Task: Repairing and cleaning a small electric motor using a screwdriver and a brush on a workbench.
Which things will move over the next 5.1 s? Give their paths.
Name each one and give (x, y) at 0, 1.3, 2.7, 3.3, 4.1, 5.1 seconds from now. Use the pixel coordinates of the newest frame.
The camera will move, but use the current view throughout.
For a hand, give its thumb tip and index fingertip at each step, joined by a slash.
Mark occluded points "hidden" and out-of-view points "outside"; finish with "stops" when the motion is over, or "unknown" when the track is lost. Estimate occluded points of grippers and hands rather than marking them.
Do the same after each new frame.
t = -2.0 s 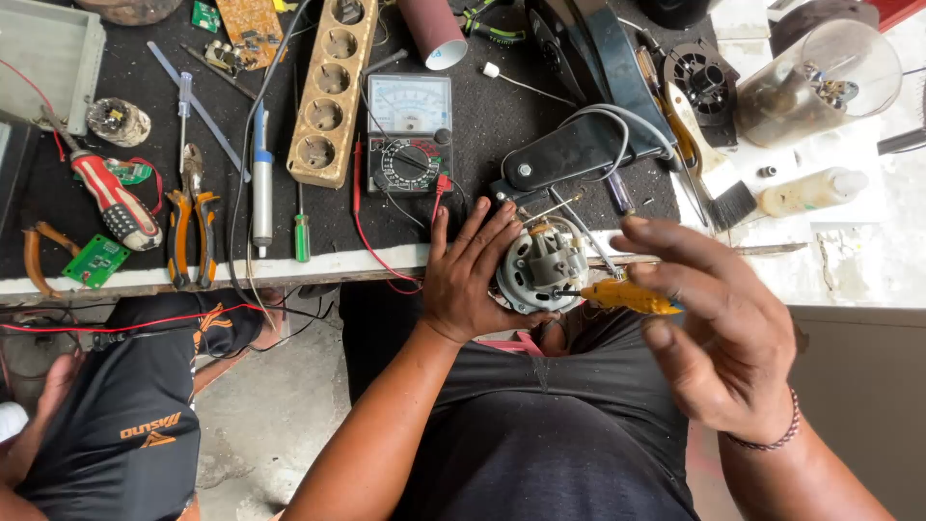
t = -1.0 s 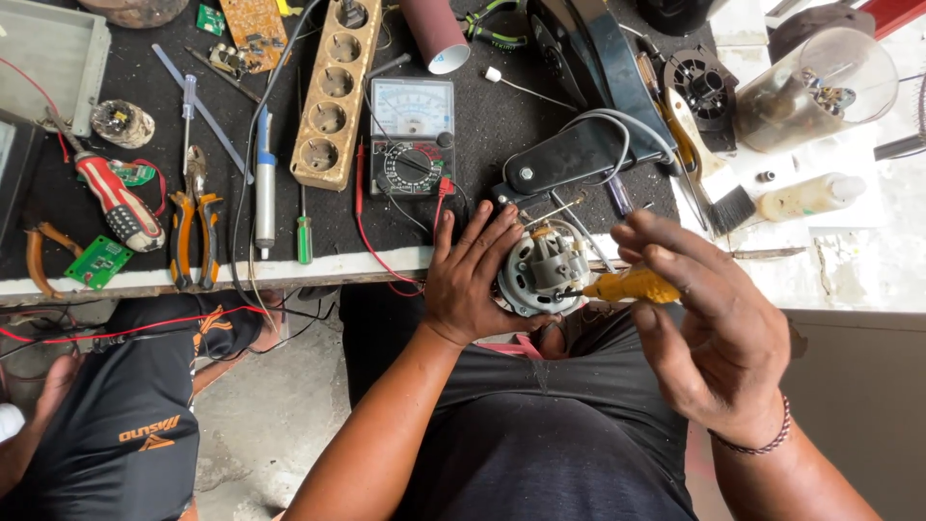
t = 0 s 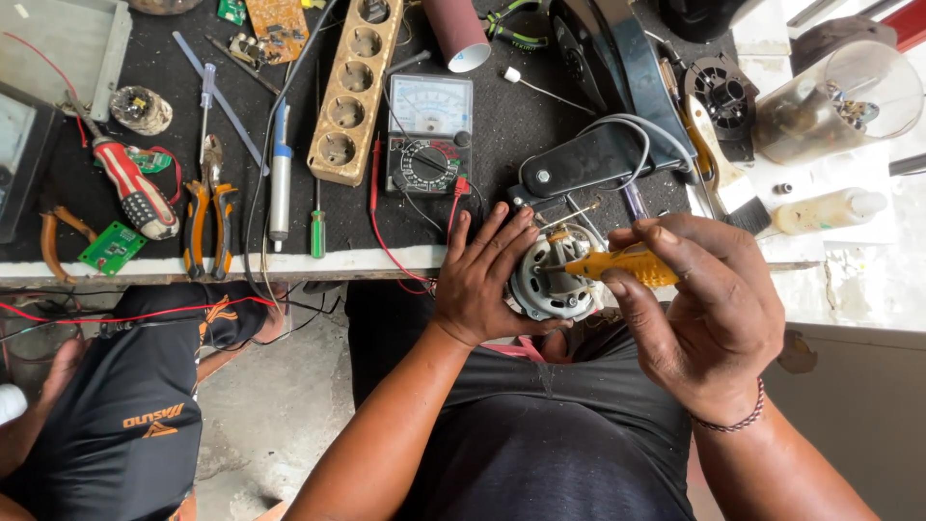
yellow screwdriver: (611, 265) (588, 258) (597, 252) (696, 270) (616, 290) (688, 292)
right hand: (619, 270)/(660, 235) (587, 267)/(604, 234) (622, 263)/(617, 206) (746, 280)/(759, 225) (584, 297)/(566, 257) (689, 287)/(711, 254)

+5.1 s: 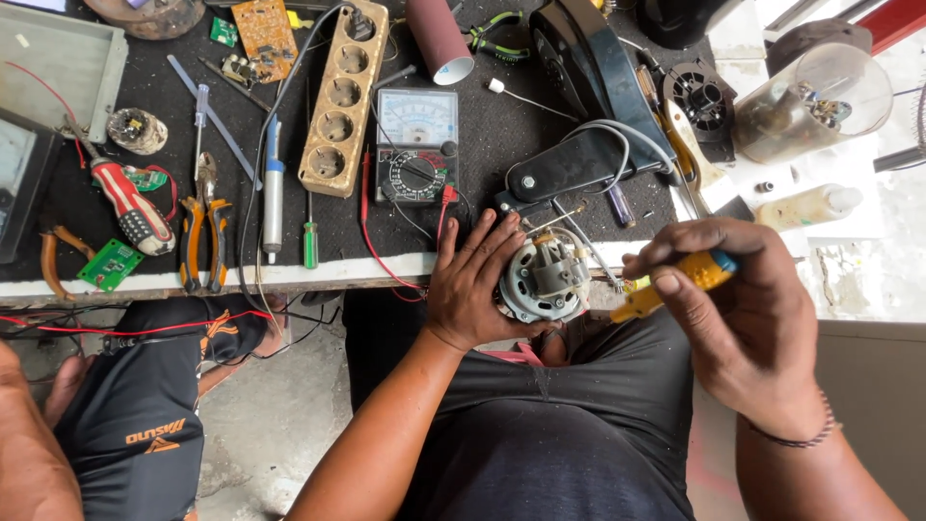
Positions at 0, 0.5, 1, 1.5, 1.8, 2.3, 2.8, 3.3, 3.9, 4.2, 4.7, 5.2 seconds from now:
yellow screwdriver: (663, 288) (642, 286) (639, 290) (649, 302) (638, 291) (630, 283) (633, 288) (637, 292) (599, 290) (599, 289) (682, 285) (657, 282)
right hand: (664, 283)/(683, 250) (653, 282)/(679, 271) (654, 284)/(680, 273) (608, 299)/(675, 279) (641, 304)/(641, 249) (646, 292)/(657, 247) (651, 303)/(661, 253) (589, 312)/(586, 240) (577, 299)/(557, 260) (576, 297)/(557, 260) (672, 272)/(679, 244) (679, 266)/(717, 262)

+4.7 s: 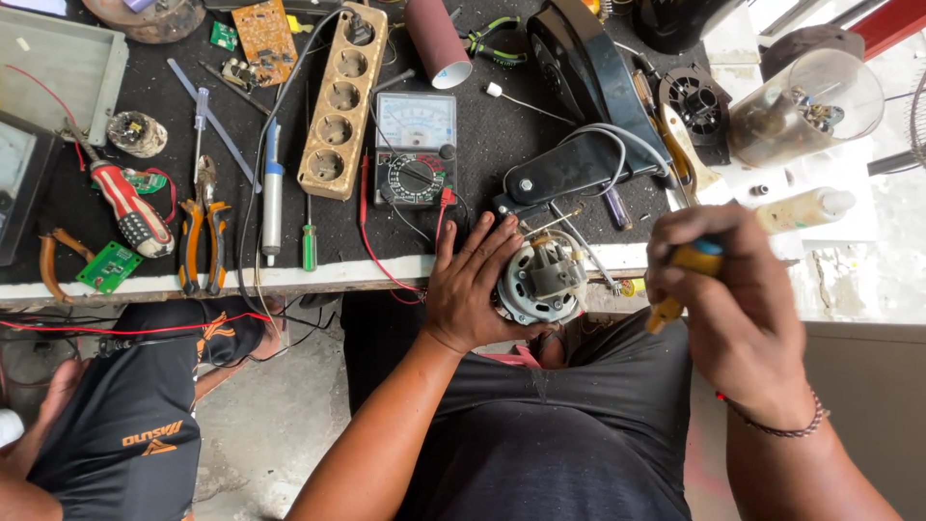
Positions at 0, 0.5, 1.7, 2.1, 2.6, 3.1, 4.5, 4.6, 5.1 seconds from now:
yellow screwdriver: (677, 287) (652, 284) (630, 286) (624, 287) (628, 284) (628, 289) (601, 296) (601, 297) (634, 278)
right hand: (667, 274)/(674, 247) (674, 269)/(711, 264) (654, 309)/(643, 248) (636, 296)/(654, 262) (640, 288)/(661, 248) (629, 297)/(648, 253) (571, 293)/(546, 261) (568, 295)/(547, 262) (612, 302)/(591, 247)

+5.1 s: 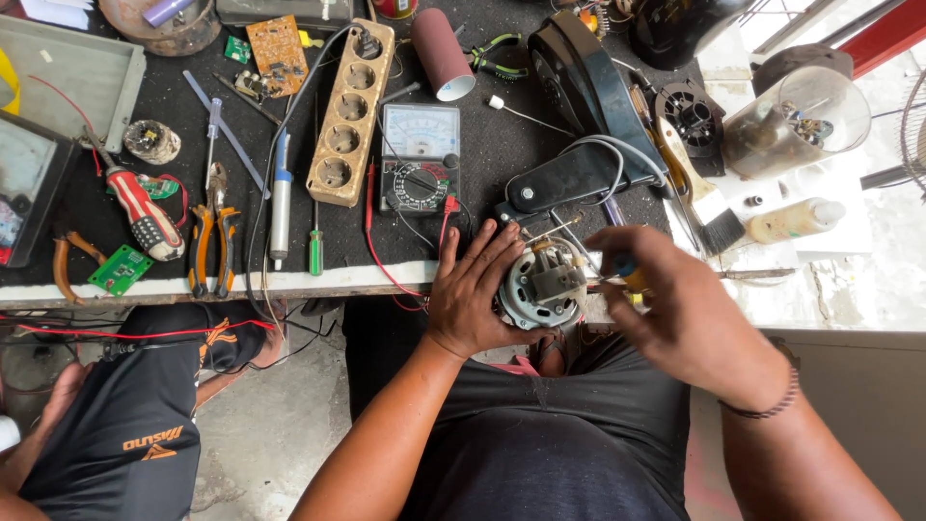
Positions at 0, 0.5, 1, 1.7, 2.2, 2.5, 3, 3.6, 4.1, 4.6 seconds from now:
yellow screwdriver: (632, 281) (743, 229) (693, 215) (675, 221) (669, 233) (663, 228) (642, 212) (649, 215) (645, 211) (669, 215)
right hand: (611, 305)/(591, 251) (743, 228)/(792, 196) (698, 218)/(733, 187) (673, 227)/(702, 195) (660, 252)/(688, 205) (647, 255)/(680, 191) (662, 245)/(653, 215) (672, 236)/(671, 192) (644, 238)/(666, 186) (674, 232)/(702, 187)

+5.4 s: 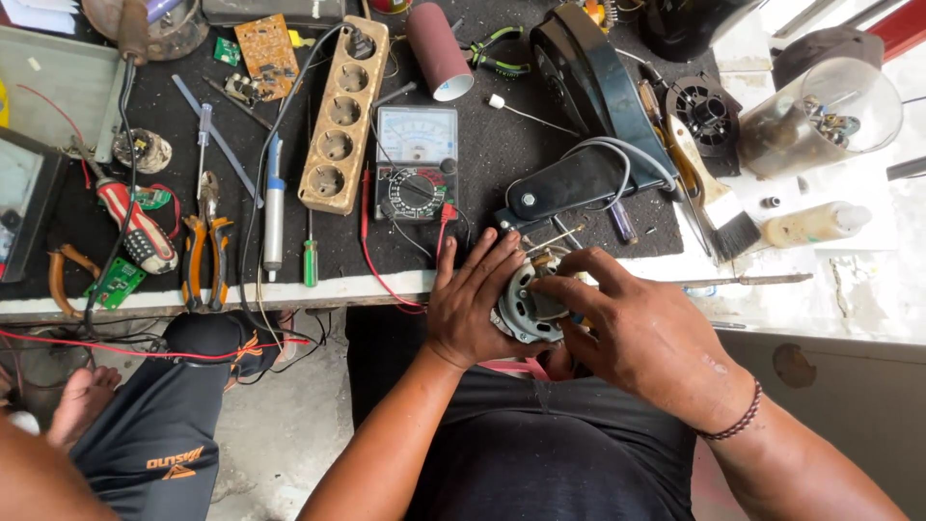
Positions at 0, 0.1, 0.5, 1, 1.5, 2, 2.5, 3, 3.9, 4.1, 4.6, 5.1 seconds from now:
yellow screwdriver: (590, 330) (586, 328) (581, 319) (667, 295) (590, 280) (590, 279) (585, 280) (583, 283) (577, 284) (568, 303) (567, 299) (575, 292)
right hand: (569, 324)/(541, 285) (565, 323)/(537, 287) (566, 324)/(539, 288) (664, 294)/(715, 264) (581, 278)/(617, 256) (574, 278)/(610, 256) (567, 281)/(601, 259) (560, 285)/(591, 262) (589, 291)/(582, 240) (562, 319)/(562, 264) (557, 319)/(553, 265) (577, 306)/(584, 253)

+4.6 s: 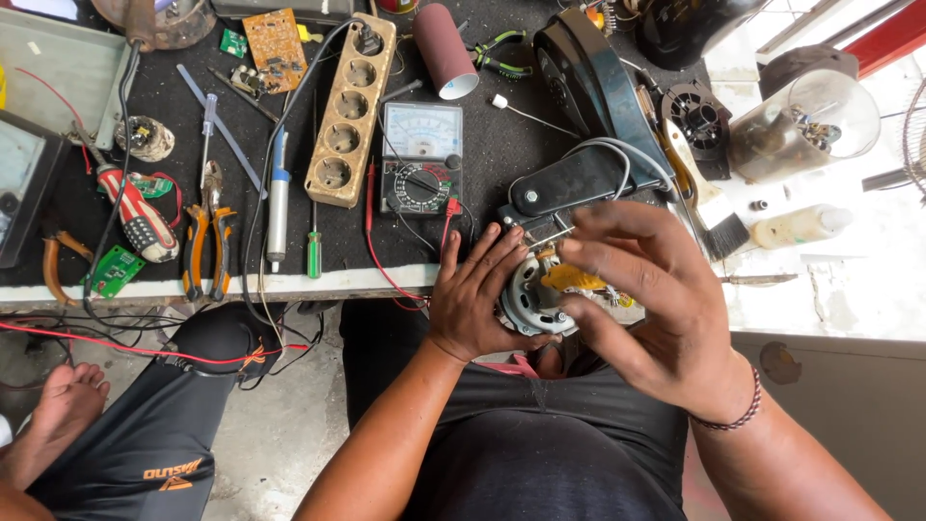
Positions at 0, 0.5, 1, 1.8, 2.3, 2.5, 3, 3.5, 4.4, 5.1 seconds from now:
yellow screwdriver: (582, 281) (590, 274) (647, 309) (648, 307) (635, 314) (637, 309) (647, 308) (786, 268) (685, 233) (672, 240)
right hand: (571, 301)/(570, 247) (591, 288)/(599, 236) (642, 307)/(675, 270) (646, 319)/(699, 290) (630, 331)/(658, 297) (643, 340)/(662, 277) (674, 324)/(683, 282) (815, 276)/(880, 241) (708, 242)/(739, 203) (700, 273)/(691, 224)

